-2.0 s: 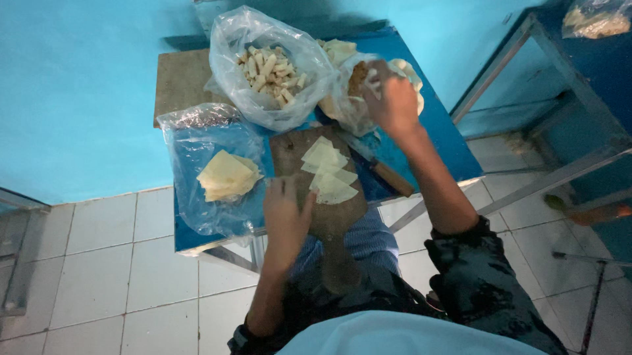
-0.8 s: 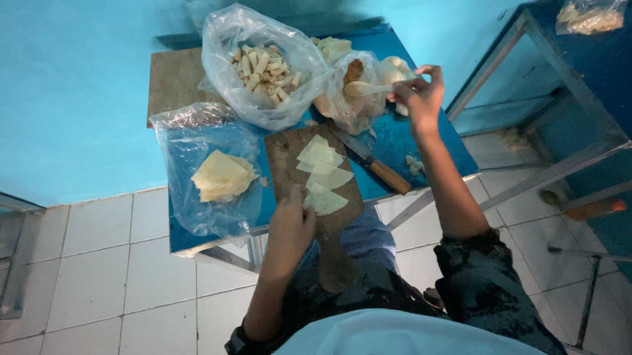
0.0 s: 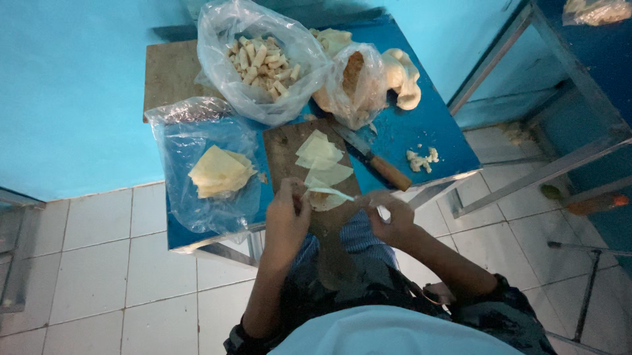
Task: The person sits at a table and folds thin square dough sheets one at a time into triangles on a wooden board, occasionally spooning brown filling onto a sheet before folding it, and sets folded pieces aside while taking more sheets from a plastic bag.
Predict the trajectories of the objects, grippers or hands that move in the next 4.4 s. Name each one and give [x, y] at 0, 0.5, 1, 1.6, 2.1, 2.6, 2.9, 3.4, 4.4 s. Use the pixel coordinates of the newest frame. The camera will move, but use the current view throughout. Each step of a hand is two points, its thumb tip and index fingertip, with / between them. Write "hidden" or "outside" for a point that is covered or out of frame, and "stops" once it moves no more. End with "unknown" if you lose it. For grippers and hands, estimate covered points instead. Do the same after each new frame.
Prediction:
white plastic spoon: [333, 193] [374, 124] [352, 91] stops
thin pale dough sheet: [325, 200] [325, 199] [325, 198] [324, 194] [324, 196] [324, 199] [322, 196] [321, 192] [314, 186]
left hand: [308, 198]/[301, 184] [309, 198]/[301, 182] [308, 194]/[306, 185] [319, 201]/[315, 185] [319, 204]/[319, 197] [316, 208]/[318, 196] [313, 200]/[316, 189] [315, 200]/[315, 193] [309, 188]/[311, 182]
right hand: [367, 205]/[373, 201] [399, 135]/[416, 130] [342, 190]/[348, 166] [332, 203]/[337, 186] [333, 214]/[331, 186] [331, 211]/[330, 191] [329, 198]/[327, 176] [326, 200]/[318, 178] [324, 191]/[317, 175]

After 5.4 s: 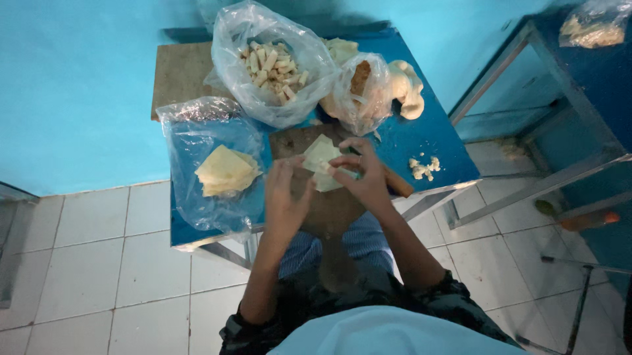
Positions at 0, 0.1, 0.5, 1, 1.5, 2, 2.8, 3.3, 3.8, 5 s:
white plastic spoon: [357, 99] [357, 99] [357, 99] [357, 99] [358, 94] [359, 91] [347, 165] [333, 188] [383, 103] [357, 99]
thin pale dough sheet: [321, 173] [324, 174] [451, 236] hidden hidden hidden hidden hidden hidden hidden
left hand: [312, 181]/[303, 158] [324, 186]/[312, 158] [325, 194]/[288, 150] [321, 193]/[304, 175] [321, 191]/[315, 183] [322, 182]/[312, 165] [304, 195]/[302, 177] [306, 189]/[299, 175] [310, 187]/[309, 177] [318, 196]/[319, 187]
right hand: [331, 172]/[340, 149] [335, 176]/[346, 149] [439, 239]/[506, 252] [361, 112]/[374, 87] [363, 99]/[371, 80] [368, 89]/[379, 67] [378, 157]/[391, 138] [363, 198]/[358, 190] [401, 117]/[419, 99] [331, 200]/[332, 181]

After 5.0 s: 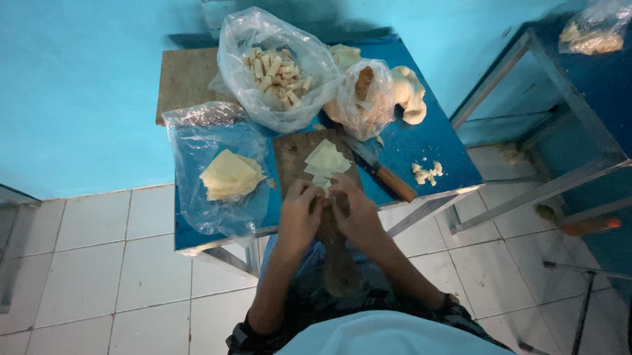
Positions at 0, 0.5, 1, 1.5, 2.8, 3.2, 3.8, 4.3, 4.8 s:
thin pale dough sheet: [323, 184] [321, 188] [322, 191] [319, 187] [314, 184] [311, 179] [322, 185] hidden hidden
left hand: [320, 200]/[321, 191] [319, 208]/[319, 196] [313, 196]/[316, 187] [316, 198]/[316, 193] [307, 192]/[309, 182] [302, 179]/[299, 159] [322, 189]/[305, 162] [310, 182]/[293, 160] [315, 176]/[300, 163]
right hand: [334, 204]/[334, 185] [334, 196]/[333, 184] [331, 191]/[325, 173] [328, 196]/[324, 182] [320, 185]/[313, 163] [319, 185]/[311, 162] [330, 187]/[327, 156] [347, 119]/[351, 74] [368, 100]/[374, 85]

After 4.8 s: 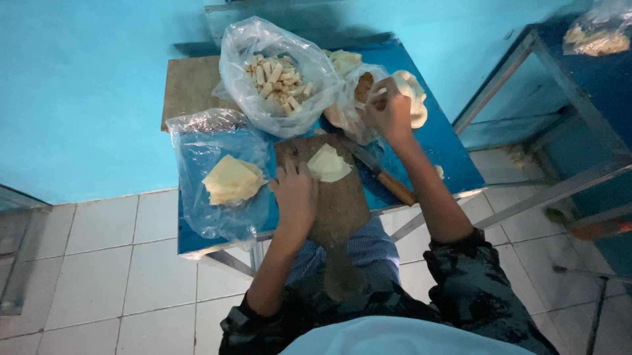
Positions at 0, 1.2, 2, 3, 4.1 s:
white plastic spoon: [363, 106] [381, 110] [324, 198] [359, 109] [359, 109]
thin pale dough sheet: [329, 169] [321, 183] [314, 197] [317, 196] [310, 192]
left hand: [317, 180]/[303, 168] [305, 186]/[299, 170] [296, 199]/[290, 185] [302, 200]/[305, 190] [310, 204]/[309, 199]
right hand: [371, 104]/[377, 89] [410, 111]/[427, 102] [354, 209]/[356, 201] [334, 194]/[344, 171] [319, 209]/[319, 188]

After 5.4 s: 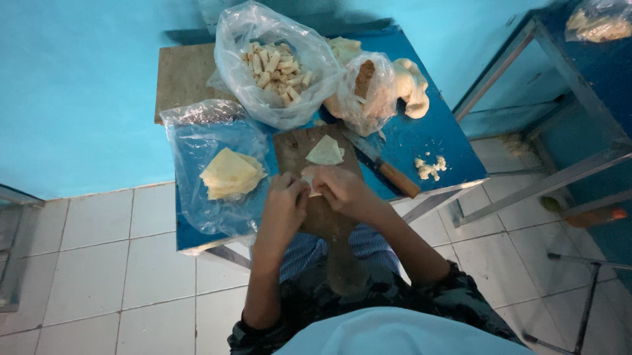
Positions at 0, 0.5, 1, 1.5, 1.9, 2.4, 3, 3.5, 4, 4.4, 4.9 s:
white plastic spoon: [359, 100] [359, 100] [359, 100] [359, 100] [359, 100] [359, 100] hidden hidden [362, 83] [362, 91] [381, 89]
thin pale dough sheet: [313, 188] [310, 184] [309, 178] [308, 177] [308, 163] [323, 177] [286, 29] hidden hidden hidden hidden
thin pale dough sheet: [326, 152] [326, 152] [326, 152] [326, 152] [326, 152] [326, 152] [326, 152] [327, 150] [319, 157] [308, 185] [307, 186]
left hand: [305, 194]/[306, 188] [303, 194]/[306, 189] [303, 185]/[304, 179] [301, 181]/[301, 170] [301, 175]/[290, 155] [318, 184]/[297, 154] [310, 162]/[301, 147] [315, 157]/[306, 146] [303, 163]/[297, 150] [294, 196]/[286, 179] [295, 193]/[285, 180]
right hand: [313, 190]/[311, 179] [316, 186]/[304, 160] [313, 189]/[306, 169] [321, 188]/[311, 171] [318, 165]/[312, 142] [333, 179]/[338, 136] [350, 87]/[357, 45] [362, 103]/[370, 83] [361, 86]/[370, 66] [368, 90]/[384, 73] [410, 89]/[430, 79]

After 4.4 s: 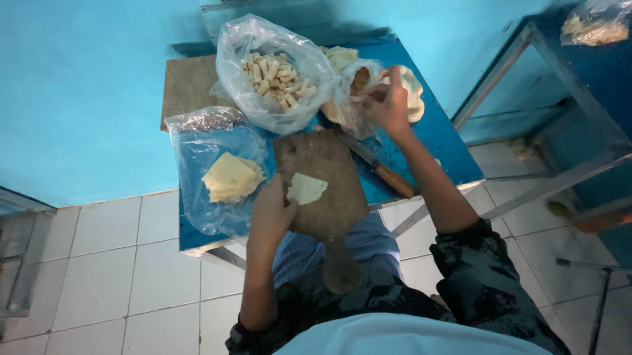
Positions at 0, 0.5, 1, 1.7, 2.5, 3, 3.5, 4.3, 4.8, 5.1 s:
white plastic spoon: [360, 98] [379, 95] [329, 179] [321, 190] [360, 103] stops
left hand: [295, 200]/[288, 184] [296, 198]/[286, 185] [293, 201]/[285, 185] [291, 198]/[281, 179] [302, 198]/[297, 182] [306, 199]/[307, 193] [306, 199]/[305, 189] [303, 197]/[304, 193] [301, 193]/[300, 186] [299, 194]/[298, 191]
right hand: [367, 97]/[382, 80] [409, 95]/[428, 85] [359, 171]/[372, 153] [355, 199]/[349, 192] [330, 192]/[332, 167] [324, 187]/[320, 163] [313, 196]/[309, 171] [312, 198]/[307, 175] [311, 188]/[299, 162] [316, 190]/[308, 175]

